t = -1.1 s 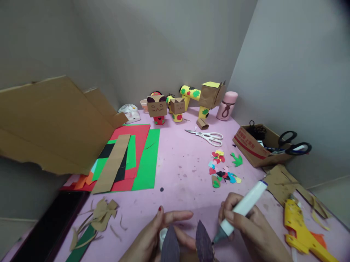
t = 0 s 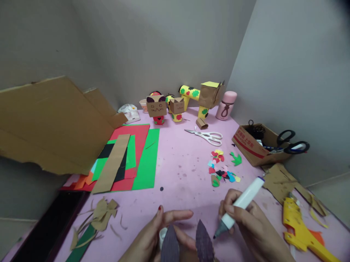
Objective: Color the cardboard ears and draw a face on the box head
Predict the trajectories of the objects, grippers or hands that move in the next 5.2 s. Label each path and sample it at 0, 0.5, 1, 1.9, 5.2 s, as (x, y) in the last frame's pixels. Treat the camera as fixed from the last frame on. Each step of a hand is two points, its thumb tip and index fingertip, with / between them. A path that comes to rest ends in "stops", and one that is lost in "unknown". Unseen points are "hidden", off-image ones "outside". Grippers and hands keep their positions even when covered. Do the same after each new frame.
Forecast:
white marker with purple end: (240, 207) (235, 210) (237, 204) (226, 209) hidden
right hand: (221, 209)/(226, 217) (221, 206)/(226, 215) (220, 203)/(225, 213) (215, 203)/(220, 212) unknown

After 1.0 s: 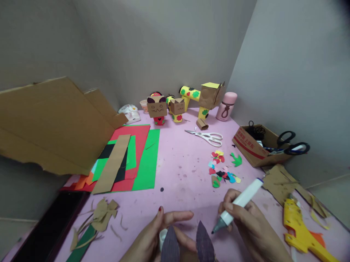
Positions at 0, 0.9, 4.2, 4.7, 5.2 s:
white marker with purple end: (238, 205) (227, 210) hidden hidden (242, 226)

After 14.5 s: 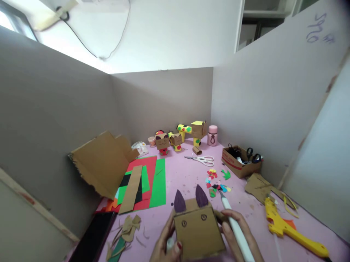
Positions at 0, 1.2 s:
white marker with purple end: (236, 228) (229, 193)
cardboard box head with purple ears: (197, 227) (185, 190)
left hand: (176, 241)/(178, 212) (173, 215)/(177, 219)
right hand: (225, 220)/(220, 215) (226, 188)/(217, 182)

